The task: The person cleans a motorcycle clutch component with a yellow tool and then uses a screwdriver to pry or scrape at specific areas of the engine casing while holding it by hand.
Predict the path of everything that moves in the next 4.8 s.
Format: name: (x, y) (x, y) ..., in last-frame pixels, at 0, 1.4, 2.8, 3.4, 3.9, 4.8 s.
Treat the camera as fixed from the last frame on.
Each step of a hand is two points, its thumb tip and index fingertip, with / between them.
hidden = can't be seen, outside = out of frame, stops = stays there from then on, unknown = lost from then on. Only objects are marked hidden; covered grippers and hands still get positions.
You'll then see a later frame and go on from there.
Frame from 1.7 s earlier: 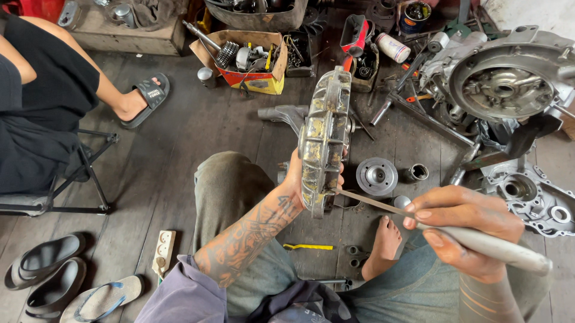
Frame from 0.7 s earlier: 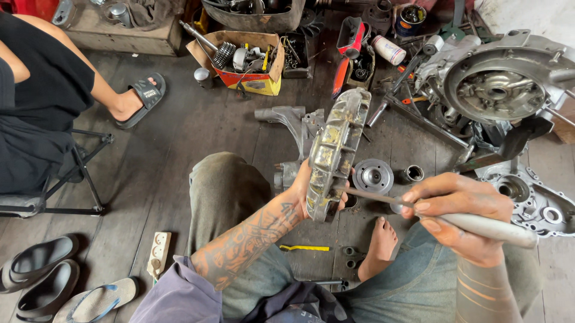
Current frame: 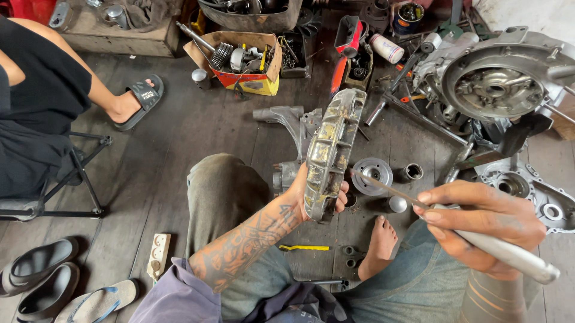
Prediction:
round finned metal drum casing: (333, 155) (340, 156) (342, 160) stops
long scraper with silver handle: (452, 225) (443, 236) (458, 245) (447, 229) (453, 234) (444, 243)
left hand: (331, 164)/(349, 174) (332, 164)/(340, 181) (333, 166)/(348, 186) (338, 174)/(353, 187) (339, 176)/(354, 189) (338, 178)/(346, 190)
right hand: (433, 222)/(432, 216) (418, 228)/(420, 226) (436, 236)/(432, 227) (424, 225)/(424, 217) (423, 223)/(424, 219) (420, 231)/(420, 225)

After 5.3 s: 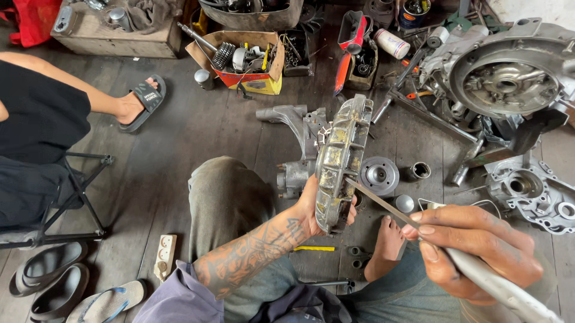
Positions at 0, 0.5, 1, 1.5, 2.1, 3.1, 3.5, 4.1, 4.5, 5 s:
round finned metal drum casing: (342, 163) (336, 161) (338, 159) (333, 156) (333, 156) (335, 158) (328, 154) (331, 155) (319, 153) (327, 153)
long scraper with silver handle: (451, 253) (436, 247) (442, 249) (434, 240) (435, 230) (479, 224) (471, 233) (465, 238) (445, 231) (457, 228)
left hand: (337, 177)/(348, 191) (334, 178)/(342, 194) (328, 165)/(346, 184) (329, 170)/(340, 184) (327, 167)/(348, 182) (314, 142)/(344, 154) (310, 140)/(335, 152) (310, 143)/(335, 154) stops
right hand: (425, 237)/(424, 231) (410, 239)/(415, 228) (418, 238)/(421, 230) (413, 230)/(411, 224) (412, 223)/(419, 216) (471, 226)/(464, 218) (458, 236)/(453, 225) (454, 244)/(449, 232) (428, 234)/(420, 224) (442, 231)/(434, 221)

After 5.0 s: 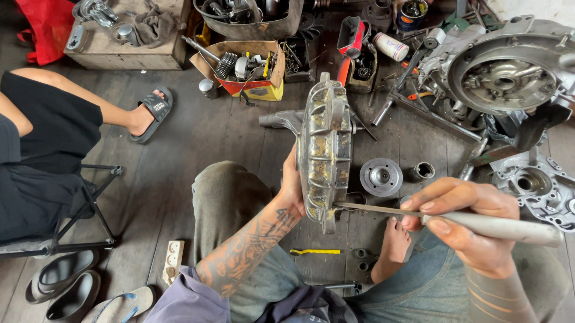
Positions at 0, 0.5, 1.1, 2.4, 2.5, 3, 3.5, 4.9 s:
round finned metal drum casing: (325, 153) (325, 152) (324, 157) (318, 146) (316, 146) (330, 158) (347, 154) (346, 159)
long scraper with silver handle: (447, 219) (444, 222) (463, 231) (433, 249) (430, 245) (436, 226) (444, 220) (445, 188)
left hand: (310, 145)/(334, 154) (310, 145)/(334, 154) (311, 148)/(335, 157) (315, 152)/(337, 160) (316, 152)/(338, 160) (328, 162)/(349, 175) (326, 148)/(358, 163) (304, 119)/(328, 120)
right hand: (433, 222)/(426, 213) (433, 226)/(424, 217) (456, 238)/(447, 230) (404, 242)/(410, 233) (404, 235)/(406, 230) (414, 231)/(417, 219) (425, 219)/(425, 215) (419, 175)/(421, 190)

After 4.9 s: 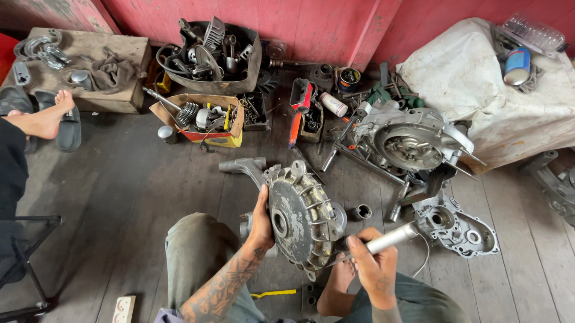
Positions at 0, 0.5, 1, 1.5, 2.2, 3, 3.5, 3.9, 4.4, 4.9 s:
round finned metal drum casing: (298, 219) (284, 199) (272, 160) (279, 155) (257, 148) (246, 154) (241, 156) (235, 155) (244, 158) (225, 147)
long scraper with silver handle: (369, 249) (385, 263) (394, 210) (429, 194) (368, 224) (359, 225) (375, 217) (365, 219) (361, 216) (383, 216)
left hand: (263, 187)/(283, 185) (241, 180)/(269, 174) (216, 134)/(245, 131) (243, 129)/(275, 131) (231, 124)/(259, 122) (228, 133)/(254, 129) (221, 133)/(246, 129) (222, 134)/(244, 131) (211, 139)/(230, 138) (213, 134)/(228, 136)
right hand: (351, 239)/(353, 250) (362, 254)/(353, 254) (320, 206)/(326, 219) (369, 178)/(363, 178) (316, 189)/(315, 188) (306, 196)/(305, 196) (320, 189)/(317, 191) (314, 193)/(308, 194) (313, 184)/(309, 187) (330, 185)/(326, 186)

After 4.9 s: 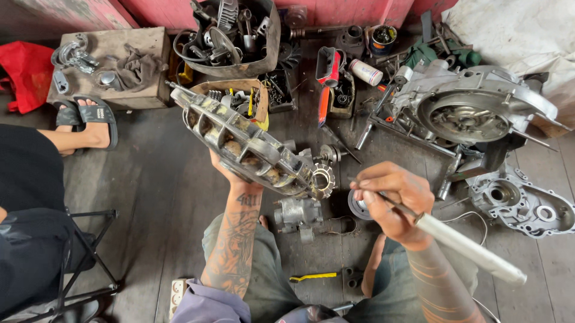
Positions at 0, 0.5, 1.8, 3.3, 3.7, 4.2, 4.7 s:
round finned metal drum casing: (245, 144) (250, 154) (246, 165) (242, 162) (241, 168) (239, 157) (240, 161)
long scraper with silver handle: (436, 229) (408, 247) (395, 257) (396, 254) (403, 242) (427, 242) (396, 256)
left hand: (231, 132)/(247, 132) (232, 142)/(244, 147) (237, 139)/(247, 143) (236, 143)/(246, 142) (229, 150)/(248, 144) (243, 135)/(248, 140) (247, 135)/(250, 143)
right hand: (365, 190)/(361, 191) (336, 213)/(332, 210) (325, 224)/(322, 219) (329, 218)/(329, 212) (324, 226)/(323, 223) (350, 204)/(346, 202) (319, 222)/(313, 219)

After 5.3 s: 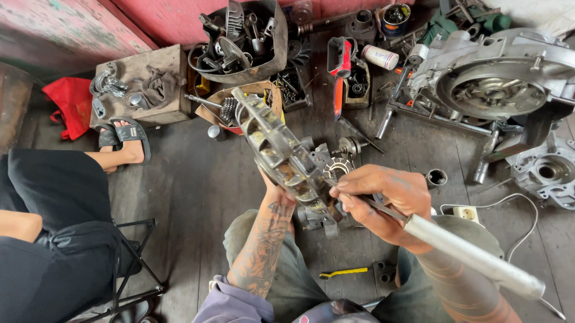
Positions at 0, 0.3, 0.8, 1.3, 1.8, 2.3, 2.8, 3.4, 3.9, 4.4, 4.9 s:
round finned metal drum casing: (283, 154) (294, 155) (290, 156) (295, 151) (287, 154) (287, 154) (287, 152) (283, 165) (282, 158) (285, 173) (273, 172)
long scraper with silver handle: (429, 234) (455, 220) (469, 214) (454, 215) (434, 246) (430, 244) (443, 241) (454, 244) (444, 239) (469, 234) (448, 233)
left hand: (261, 146)/(272, 150) (263, 150)/(274, 154) (258, 172)/(270, 174) (253, 172)/(265, 173) (246, 157)/(260, 158) (243, 163)/(256, 162) (239, 161)/(254, 159) (238, 160)/(252, 156) (224, 142)/(242, 134) (217, 145)/(238, 134) (210, 156)/(237, 138)
right hand: (344, 195)/(338, 194) (357, 196)/(354, 200) (381, 193)/(377, 190) (361, 174)/(362, 179) (341, 204)/(338, 207) (337, 201)/(336, 205) (349, 189)/(346, 192) (355, 222)/(354, 220) (358, 194)/(352, 192) (391, 206)/(384, 200) (365, 210)/(365, 211)

